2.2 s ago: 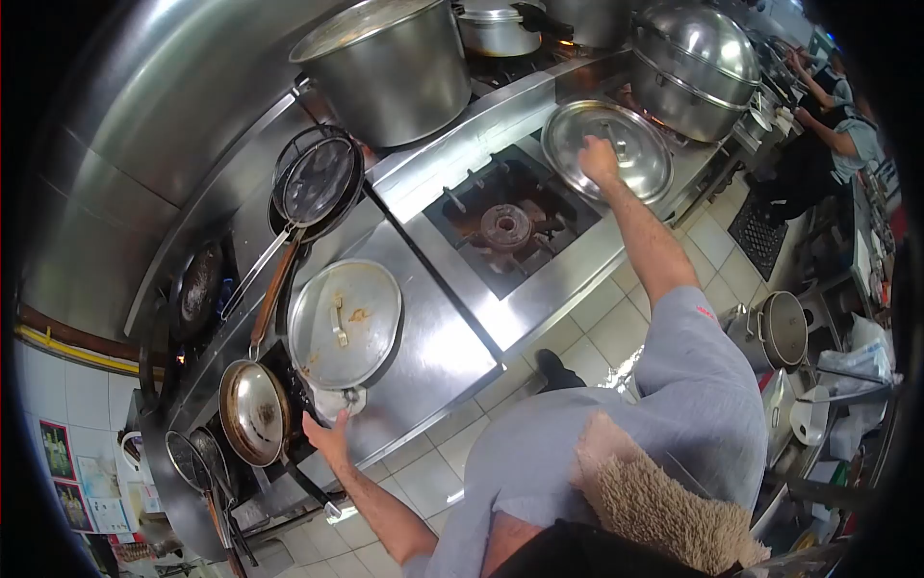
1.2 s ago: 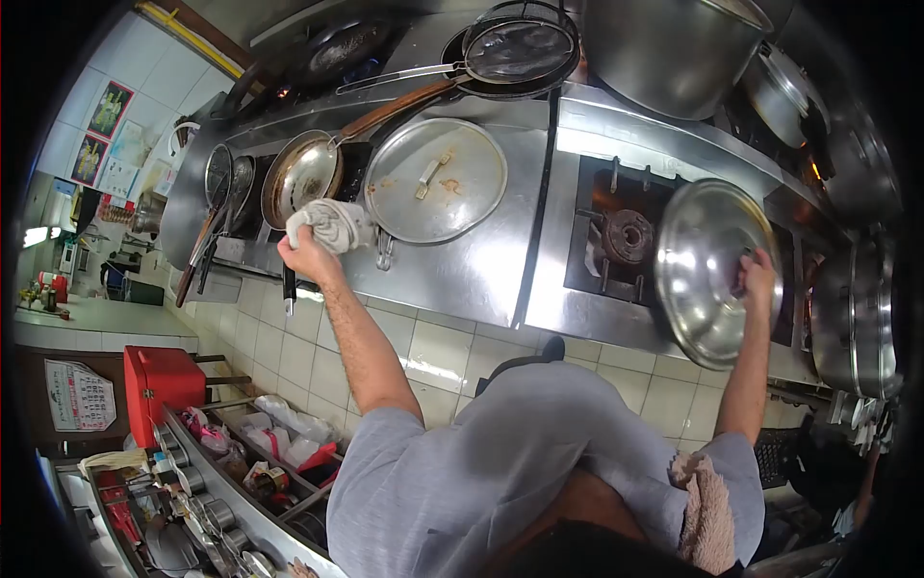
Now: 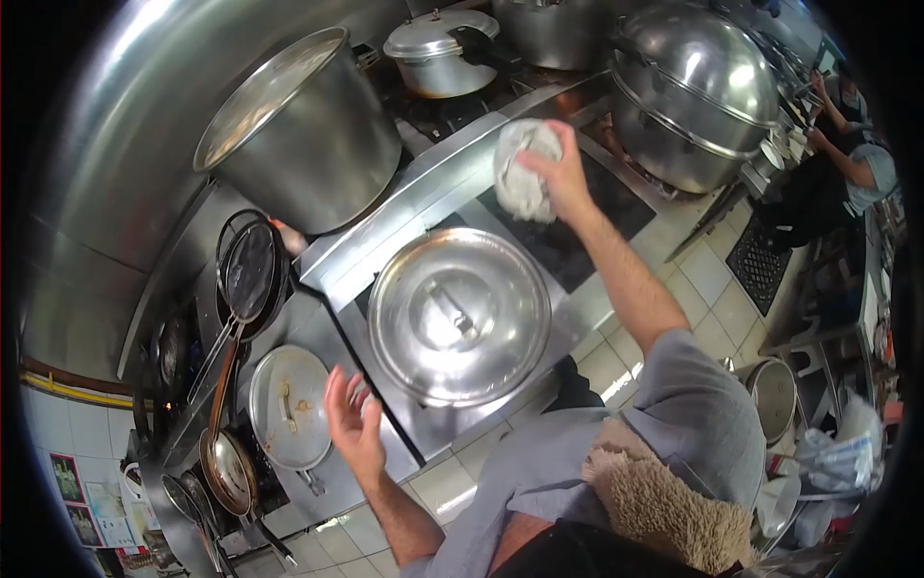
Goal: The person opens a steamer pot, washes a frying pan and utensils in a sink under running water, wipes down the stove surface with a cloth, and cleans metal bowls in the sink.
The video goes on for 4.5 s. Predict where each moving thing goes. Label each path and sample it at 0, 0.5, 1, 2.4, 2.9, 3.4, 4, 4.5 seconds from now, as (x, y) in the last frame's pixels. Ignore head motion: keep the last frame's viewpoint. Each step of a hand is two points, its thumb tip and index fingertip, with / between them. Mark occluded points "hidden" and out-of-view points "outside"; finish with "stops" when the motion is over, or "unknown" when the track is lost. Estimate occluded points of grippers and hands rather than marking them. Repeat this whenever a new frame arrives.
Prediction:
white wiping cloth: (527, 169) (575, 76) (595, 114) (673, 220) (664, 228) (563, 132) (546, 96) (552, 92)
left hand: (377, 400)/(342, 374) (435, 327)/(413, 321) (443, 342)/(423, 337) (494, 357)/(480, 340) (520, 328)/(507, 311) (501, 357)/(485, 347) (499, 348)/(480, 341) (505, 367)/(486, 363)
right hand: (519, 157)/(540, 125) (561, 76)/(569, 71) (575, 118)/(581, 116) (671, 227)/(682, 211) (651, 247)/(648, 229) (545, 147)/(545, 132) (540, 98)/(542, 84) (551, 87)/(552, 83)

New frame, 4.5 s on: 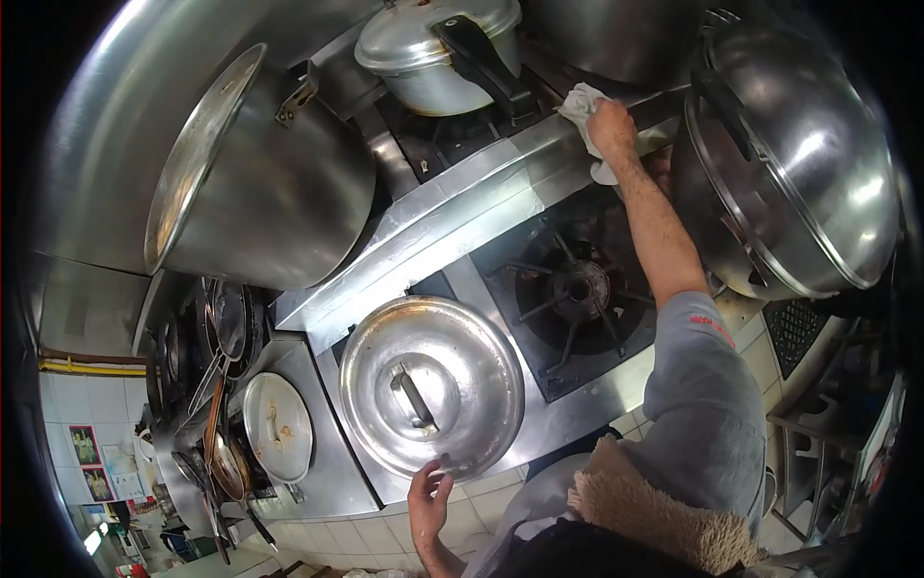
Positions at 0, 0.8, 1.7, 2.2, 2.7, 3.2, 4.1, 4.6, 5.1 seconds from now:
white wiping cloth: (591, 123) (622, 164) (584, 503) outside (307, 502) (270, 576) hidden hidden hidden
left hand: (451, 479)/(436, 465) (449, 475)/(440, 463) (400, 567)/(393, 554) outside (376, 566)/(377, 561) outside outside outside (257, 566)/(259, 565)
right hand: (592, 112)/(595, 106) (625, 160)/(625, 158) (591, 511)/(592, 490) (311, 561)/(298, 545) (328, 492)/(308, 473) (247, 563)/(239, 557) outside (239, 571)/(240, 567) (201, 530)/(200, 525)

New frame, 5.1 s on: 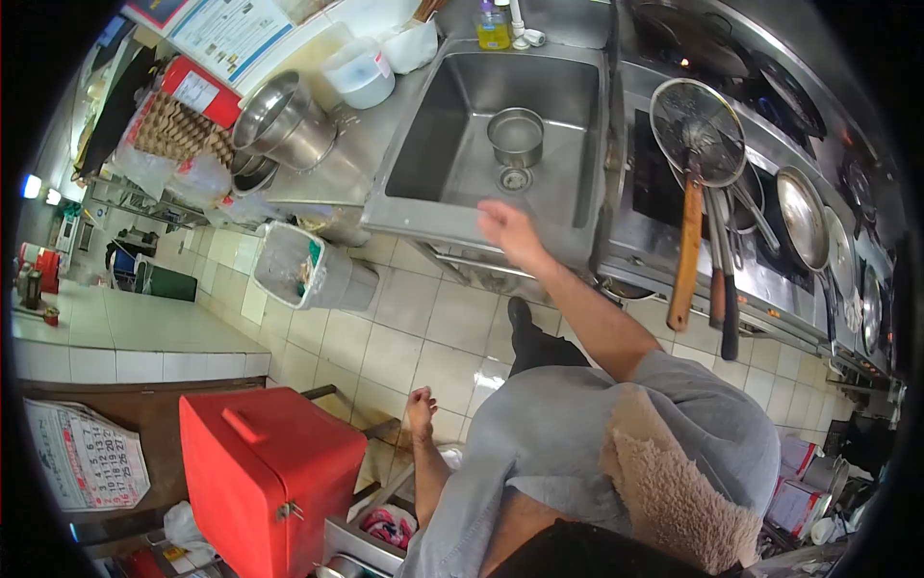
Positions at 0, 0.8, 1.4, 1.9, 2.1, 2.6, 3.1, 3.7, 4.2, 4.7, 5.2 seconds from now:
small steel bowl: (515, 134) (517, 135) (512, 158) (495, 147) (501, 155) (502, 151) (501, 136) (441, 137) (388, 146) (384, 133) (445, 91)
round straight-sided steel pan: (515, 143) (516, 136) (510, 157) (497, 142) stops
dark scouring pad: hidden (355, 64) (355, 64) (355, 64) (355, 64) (355, 64) (355, 64) (355, 64) (360, 69) (352, 64) (454, 95)
left hand: (425, 390)/(426, 389) (385, 309)/(385, 314) (341, 170)/(338, 167) (400, 159)/(400, 151) (398, 161)/(396, 153) (401, 164)/(398, 156) (414, 152)/(411, 142) (421, 142)/(434, 123) (381, 162)/(389, 133) (376, 149)/(380, 121) (425, 94)/(437, 96)
right hand: (481, 222)/(481, 210) (514, 149)/(516, 147) (487, 160)/(496, 164) (482, 150)/(495, 136) (492, 163)/(502, 140) (498, 155)/(494, 140) (498, 130)/(500, 125) (384, 33)/(385, 21) (356, 69)/(357, 66) (350, 65)/(351, 61) (442, 91)/(456, 67)

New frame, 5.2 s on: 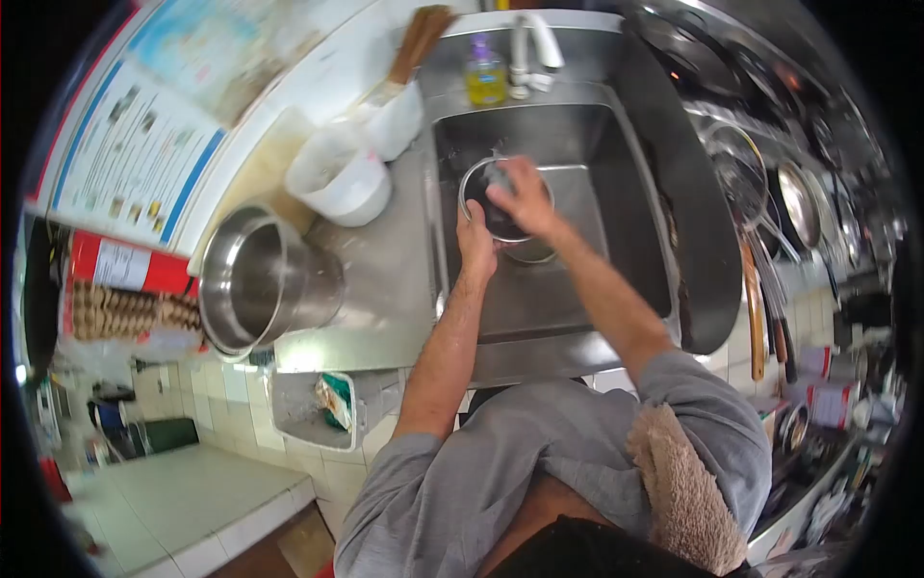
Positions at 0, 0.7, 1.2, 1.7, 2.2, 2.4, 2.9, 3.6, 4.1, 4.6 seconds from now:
small steel bowl: (502, 199) (537, 217) (555, 224) (520, 269) (506, 282) (502, 251) (533, 186) (544, 157) (571, 144) (575, 152)
dark scouring pad: (501, 195) hidden hidden (549, 197) (333, 132) (340, 153) stops
left hand: (472, 205)/(480, 201) (516, 210)/(512, 203) (552, 227)/(544, 227) (494, 274)/(486, 266) (491, 286)/(482, 276) (483, 265)/(476, 255) (516, 203)/(509, 194) (534, 174)/(527, 166) (547, 133)/(537, 121) (564, 126)/(556, 119)
right hand: (498, 199)/(503, 160) (517, 220)/(512, 205) (563, 206)/(547, 203) (544, 184)/(552, 170) (326, 114)/(337, 92) (439, 81)/(448, 70) (535, 78)/(540, 83) (558, 106)/(570, 101) (578, 188)/(563, 190) (554, 174)/(550, 173)

